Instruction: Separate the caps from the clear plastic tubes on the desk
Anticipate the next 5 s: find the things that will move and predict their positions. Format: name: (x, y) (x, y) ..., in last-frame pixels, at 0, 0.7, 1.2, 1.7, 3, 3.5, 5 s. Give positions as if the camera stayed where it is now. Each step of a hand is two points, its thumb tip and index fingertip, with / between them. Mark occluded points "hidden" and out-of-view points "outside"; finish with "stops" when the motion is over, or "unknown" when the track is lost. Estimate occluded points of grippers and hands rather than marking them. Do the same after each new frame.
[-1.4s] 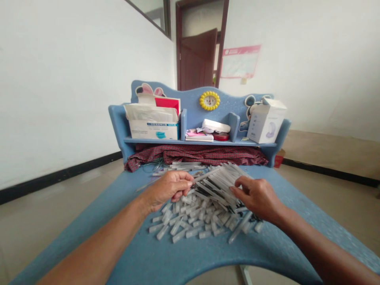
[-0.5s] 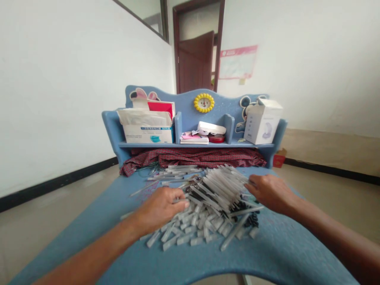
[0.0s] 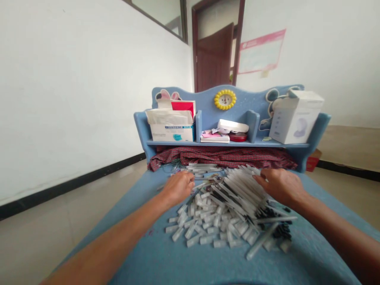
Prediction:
clear plastic tube: hidden hidden (232, 188) (229, 190) (230, 194) (224, 194) (161, 210)
left hand: (194, 184)/(194, 187) (192, 179)/(194, 183) (217, 196)/(221, 199) (214, 195)/(215, 201) (216, 197)/(217, 203) (210, 195)/(210, 198) (174, 220)/(167, 232)
right hand: (256, 176)/(264, 183) (268, 178)/(271, 185) (246, 176)/(255, 194) (242, 181)/(248, 193) (243, 191)/(246, 195) (253, 191)/(258, 193) (288, 206)/(300, 220)

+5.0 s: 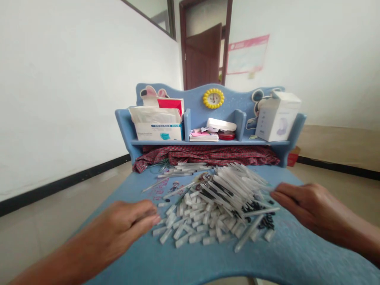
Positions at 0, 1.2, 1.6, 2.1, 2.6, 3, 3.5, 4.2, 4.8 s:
clear plastic tube: hidden (239, 170) (227, 183) (224, 189) (222, 187) (222, 188) (224, 192) (226, 197) (213, 187)
left hand: (160, 224)/(153, 238) (182, 179)/(181, 182) (213, 189)/(215, 192) (212, 195)/(213, 202) (212, 193)/(213, 200) (212, 194)/(213, 202) (216, 199)/(214, 209) (219, 204)/(217, 212) (204, 193)/(203, 198)
right hand: (270, 200)/(282, 212) (241, 173)/(247, 184) (239, 177)/(246, 191) (236, 181)/(243, 192) (234, 185)/(234, 183) (234, 182)/(240, 192) (245, 186)/(245, 183) (254, 190)/(261, 195) (251, 176)/(256, 179)

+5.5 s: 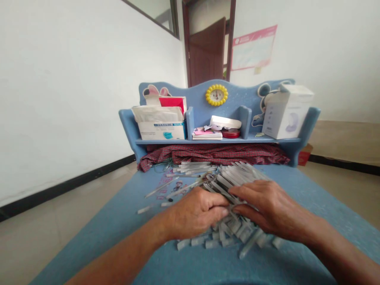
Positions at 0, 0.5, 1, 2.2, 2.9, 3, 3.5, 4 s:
clear plastic tube: (230, 207) (212, 267) (152, 217) hidden hidden hidden hidden hidden
clear plastic tube: hidden hidden hidden (237, 168) (219, 193) (219, 193) (221, 195) (221, 192)
left hand: (225, 213)/(226, 226) outside (162, 216)/(157, 230) (187, 175)/(189, 175) (205, 201)/(208, 203) (205, 201)/(208, 203) (208, 201)/(209, 210) (207, 199)/(208, 207)
right hand: (236, 208)/(232, 201) (235, 274)/(250, 277) (249, 188)/(259, 193) (239, 171)/(243, 179) (232, 183)/(244, 198) (232, 184)/(245, 198) (234, 187)/(240, 193) (232, 181)/(242, 195)

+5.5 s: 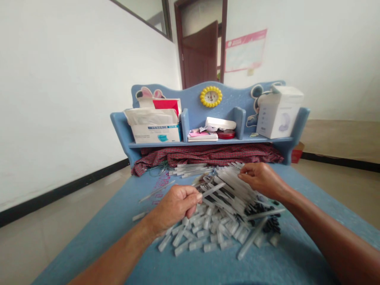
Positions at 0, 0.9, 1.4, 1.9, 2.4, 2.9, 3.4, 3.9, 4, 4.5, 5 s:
clear plastic tube: (212, 190) (216, 197) (220, 200) (183, 191) (201, 184) (220, 208) (196, 221) (172, 235) (188, 210) hidden hidden
left hand: (203, 196)/(196, 210) (206, 203)/(202, 213) (208, 204)/(204, 215) (185, 184)/(180, 191) (195, 190)/(192, 193) (213, 214)/(215, 218) unknown
right hand: (240, 176)/(242, 181) (261, 191)/(268, 192) (234, 192)/(248, 200) (255, 158)/(263, 168) (247, 185)/(256, 191) (227, 214)/(230, 213) outside (285, 202)/(292, 206) (260, 178)/(269, 186) (249, 171)/(258, 183) (255, 174)/(263, 185)

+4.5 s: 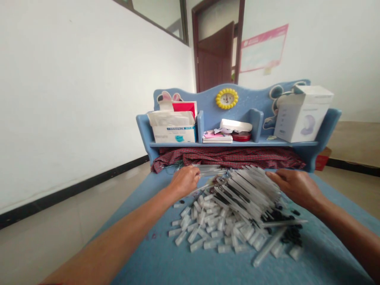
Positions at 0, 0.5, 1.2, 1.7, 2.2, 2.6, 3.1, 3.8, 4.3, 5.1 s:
clear plastic tube: hidden hidden (251, 190) (252, 196) (250, 194) (250, 193) (251, 196) (249, 198) (246, 193) (245, 194)
left hand: (199, 177)/(199, 180) (204, 173)/(204, 168) (234, 197)/(237, 202) (235, 202)/(234, 211) (233, 201)/(234, 210) (233, 201)/(233, 210) (236, 203)/(233, 214) (240, 206)/(232, 209) (236, 196)/(229, 212) (235, 198)/(224, 213)
right hand: (266, 174)/(276, 187) (273, 178)/(282, 190) (269, 176)/(275, 192) (274, 191)/(271, 189) (268, 189)/(266, 186) (268, 185)/(265, 188) (267, 186)/(273, 196) (270, 194)/(270, 194) (271, 182)/(272, 183) (285, 204)/(286, 204)

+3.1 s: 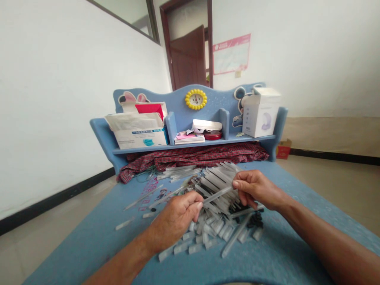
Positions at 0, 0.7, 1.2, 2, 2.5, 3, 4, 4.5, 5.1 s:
clear plastic tube: (217, 195) (214, 197) (213, 193) (212, 194) (217, 198) (181, 187) (216, 207) (220, 230) (145, 211)
left hand: (202, 205)/(201, 216) (205, 207)/(200, 211) (202, 198)/(197, 215) (202, 200)/(192, 217) (205, 204)/(196, 222) (178, 184)/(172, 195) (207, 215)/(205, 225) (203, 249)/(193, 259) (141, 226)/(125, 253)
right hand: (231, 182)/(238, 191) (232, 190)/(235, 190) (235, 178)/(237, 178) (250, 197)/(250, 196) (232, 190)/(239, 199) (251, 161)/(256, 168) (229, 208)/(228, 206) (236, 240)/(250, 242) (261, 182)/(273, 193)

